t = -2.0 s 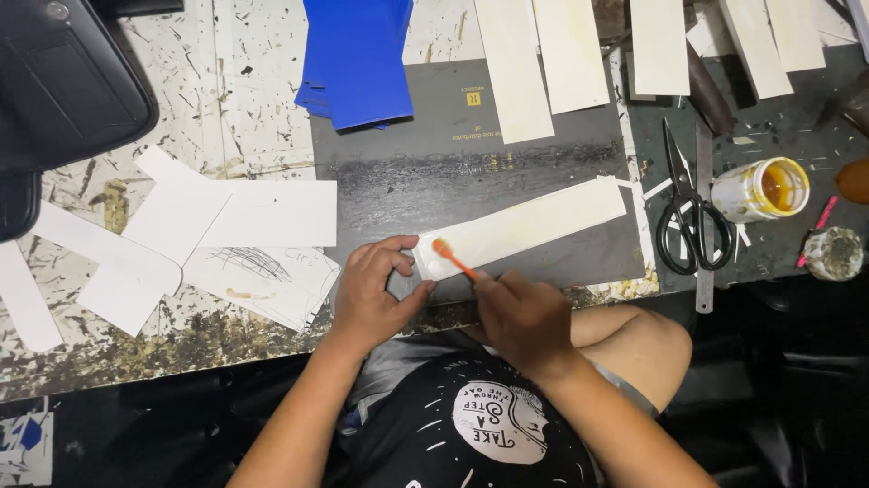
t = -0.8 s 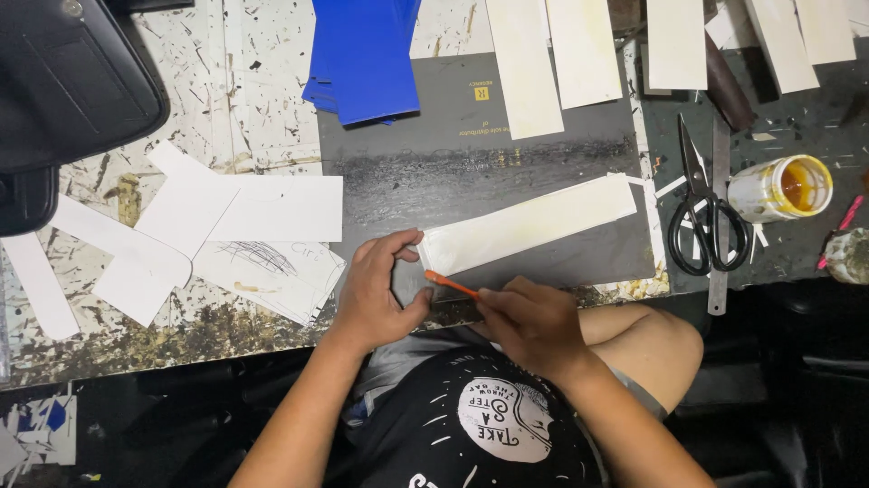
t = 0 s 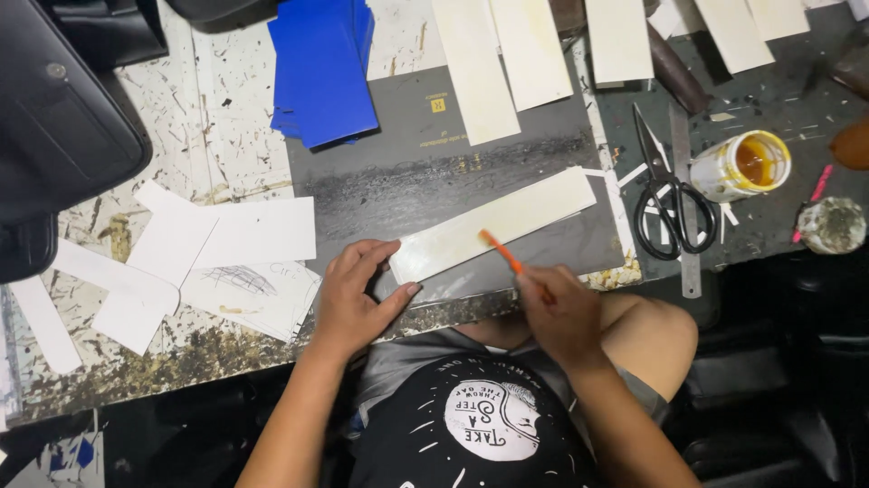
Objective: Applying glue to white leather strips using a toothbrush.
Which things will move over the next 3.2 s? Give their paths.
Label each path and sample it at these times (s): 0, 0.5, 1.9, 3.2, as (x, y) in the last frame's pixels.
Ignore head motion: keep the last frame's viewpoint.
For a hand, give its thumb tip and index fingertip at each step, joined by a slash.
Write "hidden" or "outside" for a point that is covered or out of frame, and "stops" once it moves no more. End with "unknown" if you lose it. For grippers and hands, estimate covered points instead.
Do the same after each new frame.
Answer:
orange toothbrush: (509, 258) (672, 216) (466, 322) (415, 357)
right hand: (516, 279)/(522, 276) (672, 243)/(672, 237) (476, 307)/(506, 309) (423, 336)/(446, 329)

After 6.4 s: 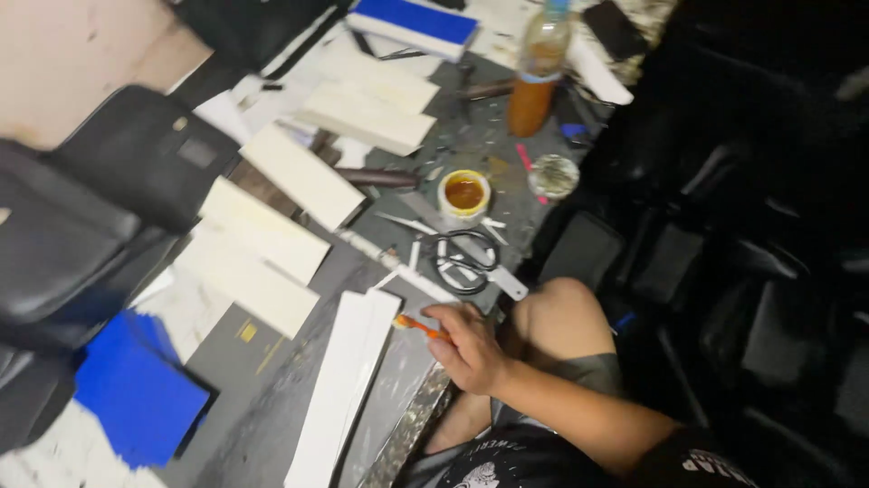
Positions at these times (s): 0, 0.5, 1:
orange toothbrush: (428, 331) (435, 288) (447, 258)
right hand: (431, 346)/(425, 313) (446, 300)/(461, 277) (449, 295)/(449, 278)

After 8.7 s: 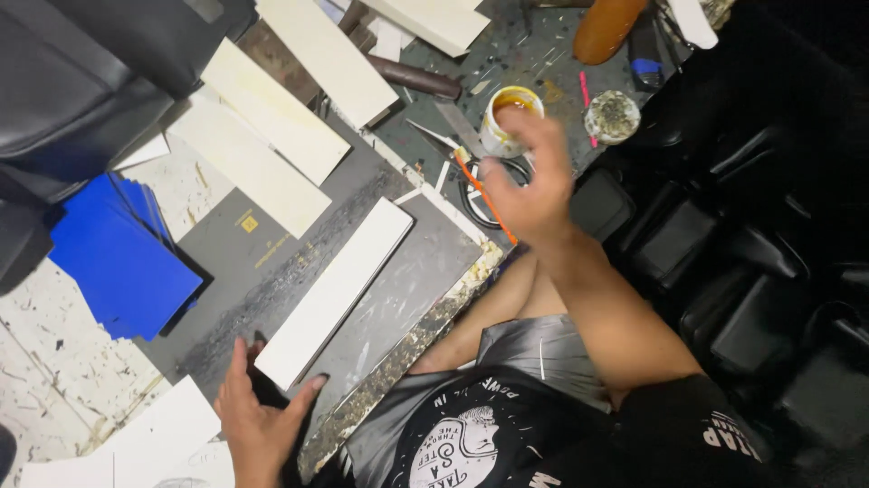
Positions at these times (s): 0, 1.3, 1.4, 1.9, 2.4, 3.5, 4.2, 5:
plastic bottle of amber glue: (610, 27) (551, 249) (551, 251) (552, 213) (667, 78) (653, 46) (567, 111) (596, 135)
light blue bottle cap: hidden (518, 245) (520, 245) (445, 217) (396, 275) (415, 247) (508, 76) (534, 65)
left hand: (322, 384)/(239, 346) (498, 299)/(498, 254) (490, 295)/(495, 256) (423, 255)/(416, 233) (404, 298)/(385, 266) (422, 274)/(411, 244) (517, 95)/(510, 70) (518, 189)/(517, 139)
right hand: (498, 160)/(509, 121) (553, 298)/(528, 232) (556, 298)/(527, 232) (551, 255)/(556, 183) (639, 97)/(610, 48) (605, 60)/(585, 24) (553, 157)/(577, 80) (564, 154)/(600, 84)

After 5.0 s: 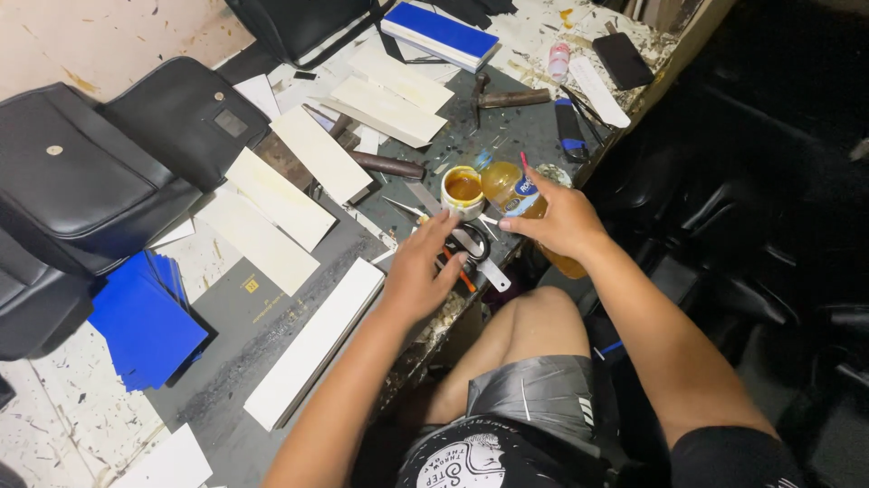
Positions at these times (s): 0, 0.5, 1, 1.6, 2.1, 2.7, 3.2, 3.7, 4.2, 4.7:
orange toothbrush: (460, 272) (460, 272) (460, 272) (460, 272) (472, 253) (499, 212) (506, 193) (510, 197) (526, 225) (376, 362)
stack of white leather strips: (315, 343) (315, 343) (315, 343) (334, 382) (348, 349) (332, 367) (345, 370) (343, 373) (340, 368) (332, 370)
plastic bottle of amber glue: (532, 213) (563, 150) (530, 103) (529, 124) stops
light blue bottle cap: (483, 161) (563, 82) (549, 46) hidden hidden hidden hidden hidden hidden hidden
left hand: (462, 259)/(457, 218) (335, 427)/(325, 399) (302, 466)/(224, 445) (306, 459)/(216, 427) (312, 443)/(244, 410) (313, 464)/(257, 436) (326, 469)/(275, 441) stops
right hand: (504, 229)/(528, 173) (541, 166)/(590, 103) (514, 116)/(564, 71) (483, 279)/(487, 258) (465, 281)/(463, 264) (518, 242)/(511, 230) (525, 198)/(527, 195) (533, 205)/(533, 200) (544, 246)/(545, 239) (398, 378)/(398, 378)

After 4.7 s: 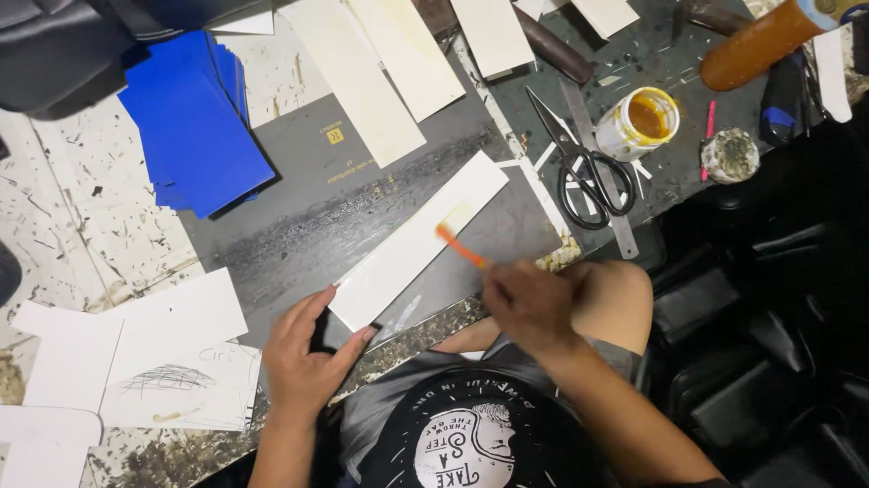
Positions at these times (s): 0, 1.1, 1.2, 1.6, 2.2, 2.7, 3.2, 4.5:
orange toothbrush: (466, 251) (513, 192) (531, 175) (424, 269) (443, 249) (475, 209) (528, 200) (687, 153)
right hand: (484, 278)/(482, 277) (529, 206)/(529, 195) (539, 196)/(541, 184) (449, 295)/(448, 288) (465, 273)/(461, 267) (493, 228)/(494, 225) (543, 215)/(544, 206) (709, 179)/(712, 174)

